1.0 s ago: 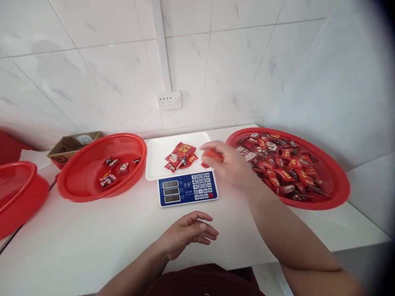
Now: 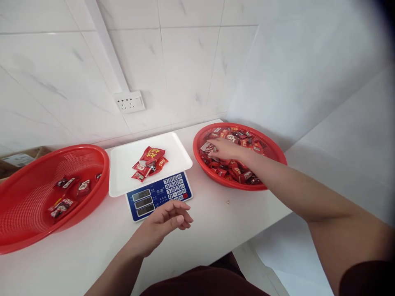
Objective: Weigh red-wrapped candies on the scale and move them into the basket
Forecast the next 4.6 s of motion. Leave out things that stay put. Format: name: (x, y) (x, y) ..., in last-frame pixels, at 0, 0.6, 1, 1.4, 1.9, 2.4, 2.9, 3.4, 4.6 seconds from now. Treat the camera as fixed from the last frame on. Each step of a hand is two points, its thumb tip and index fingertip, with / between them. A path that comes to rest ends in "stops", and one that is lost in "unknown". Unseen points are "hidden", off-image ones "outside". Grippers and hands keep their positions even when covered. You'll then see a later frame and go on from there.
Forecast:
handful of red-wrapped candies: hidden hidden hidden hidden (225, 172) (172, 217) (179, 199) (176, 200) (179, 197)
left hand: (184, 214)/(188, 209) (178, 219)/(182, 214) (177, 219)/(182, 215) (166, 223)/(171, 217) (175, 211)/(181, 204) (159, 202)/(160, 197) (170, 204)/(172, 203) (189, 218)/(184, 202) (74, 208)/(81, 206)
right hand: (209, 154)/(206, 142) (229, 146)/(228, 136) (226, 166)/(225, 152) (228, 154)/(226, 150) (215, 162)/(213, 158) (165, 210)/(162, 200) (185, 176)/(180, 180) (180, 181)/(177, 181) (181, 189)/(179, 188)

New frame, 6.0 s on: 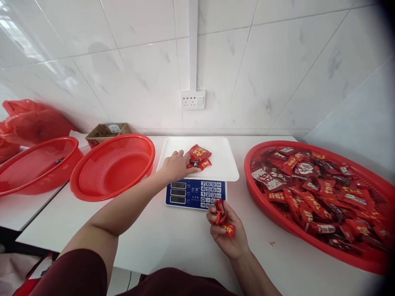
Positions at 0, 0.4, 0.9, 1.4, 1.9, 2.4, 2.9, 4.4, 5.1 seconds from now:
bunch of red candies with a large gold-lettered packet: (199, 156) (199, 156) (199, 156) (203, 155) (203, 152) (201, 150) (126, 168) stops
small red candy with white label: hidden (182, 163) (151, 169) (119, 174) stops
handful of red-wrapped candies: (223, 219) (222, 220) (220, 220) (221, 221) (220, 222) (219, 223) (218, 221) (227, 153) hidden
white candy packet with red ends: (268, 178) (268, 178) (268, 178) (268, 178) (268, 178) (268, 178) (268, 178) (213, 151) (195, 163)
left hand: (200, 168)/(189, 158) (183, 167)/(187, 161) (167, 156)/(164, 145) (211, 162)/(207, 154) (205, 163)/(206, 150) (194, 155)/(199, 154) (132, 151)/(131, 150) (191, 181)/(195, 176) (192, 183)/(196, 179)
right hand: (222, 203)/(216, 201) (221, 203)/(215, 204) (219, 203)/(213, 204) (221, 203)/(214, 206) (220, 204)/(213, 207) (218, 203)/(213, 207) (217, 204)/(211, 208) (224, 154)/(225, 153) (283, 168)/(282, 164)

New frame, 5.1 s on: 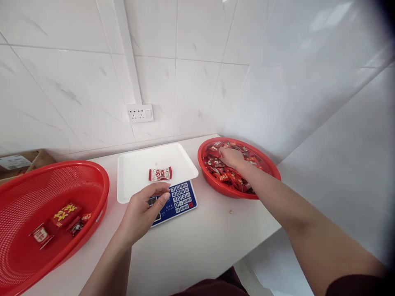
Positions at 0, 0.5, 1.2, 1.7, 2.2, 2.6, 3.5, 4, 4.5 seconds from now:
handful of red-wrapped candies: hidden hidden hidden (201, 142) (179, 170) (176, 161) hidden hidden hidden
square dark red candy with gold lettering: hidden hidden hidden (186, 147) (150, 166) stops
small flat red candy: hidden hidden hidden hidden hidden (172, 159) (180, 168) stops
red candy with round white emblem: hidden hidden hidden hidden (227, 155) (227, 155) (227, 155) (222, 159) (168, 164)
left hand: (168, 194)/(170, 189) (173, 197)/(174, 192) (172, 195)/(174, 191) (175, 207)/(179, 201) (181, 218)/(186, 208) (184, 228)/(192, 213) (184, 230)/(191, 213) (186, 233)/(193, 212) (190, 241)/(198, 217)
right hand: (222, 158)/(220, 156) (218, 152)/(216, 148) (215, 152)/(215, 150) (194, 145)/(193, 145) (166, 158)/(168, 161) (164, 145)/(166, 150) (233, 158)/(232, 156) (219, 157)/(218, 159) (179, 155)/(175, 153)

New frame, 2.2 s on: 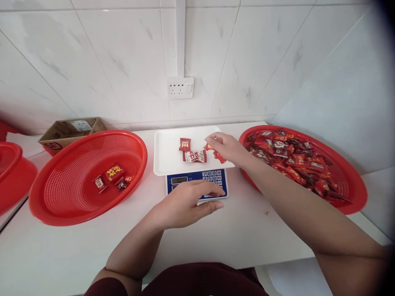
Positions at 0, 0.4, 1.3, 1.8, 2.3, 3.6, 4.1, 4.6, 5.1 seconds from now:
handful of red-wrapped candies: (218, 154) (215, 143) hidden hidden hidden hidden hidden hidden hidden
small orange-red candy: (209, 147) (200, 144) stops
small flat red candy: hidden (211, 140) (223, 152) stops
red candy with round white emblem: (281, 149) (281, 149) (281, 149) (273, 150) (205, 146) (200, 149) stops
dark red and silver candy: hidden hidden hidden hidden hidden hidden (258, 151) (222, 190) (193, 193)
left hand: (221, 205)/(227, 196) (224, 216)/(234, 203) (220, 216)/(228, 201) (222, 219)/(231, 201) (227, 229)/(237, 208) (225, 229)/(234, 208) (224, 227)/(232, 205) (229, 200)/(226, 182) (200, 194)/(193, 189)
right hand: (206, 138)/(205, 142) (205, 123)/(204, 129) (292, 152)/(290, 149) (269, 147)/(266, 150) (220, 137)/(214, 135) (263, 155)/(254, 146) (266, 155)/(256, 145) (237, 191)/(228, 181) (216, 219)/(209, 202)

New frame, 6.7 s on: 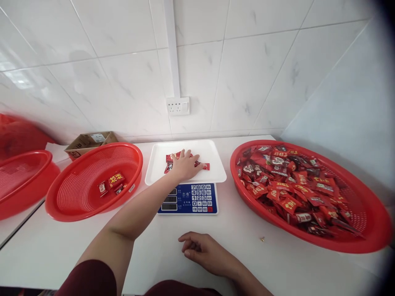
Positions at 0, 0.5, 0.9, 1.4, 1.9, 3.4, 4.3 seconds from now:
left hand: (204, 163)/(199, 157) (193, 169)/(189, 155) (192, 166)/(189, 156) (187, 264)/(194, 249) (183, 242)/(191, 236) (185, 231)/(189, 229) (184, 230)/(188, 229)
right hand: (185, 253)/(177, 243) (185, 252)/(177, 243) (185, 250)/(180, 239) (183, 246)/(182, 248) (182, 246)/(178, 244) (275, 175)/(277, 182) (249, 179)/(242, 174)

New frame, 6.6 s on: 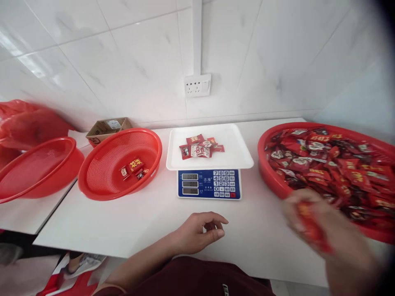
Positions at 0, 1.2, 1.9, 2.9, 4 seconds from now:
dark red and silver candy: (185, 151) (185, 151) (185, 151) hidden (190, 140)
bright red candies with yellow lettering: hidden (277, 208) (317, 170) (228, 218) (230, 220)
left hand: (224, 233)/(228, 224) (222, 213)/(227, 202) (228, 210)/(230, 200) (200, 160)/(203, 153) (197, 140)/(196, 132)

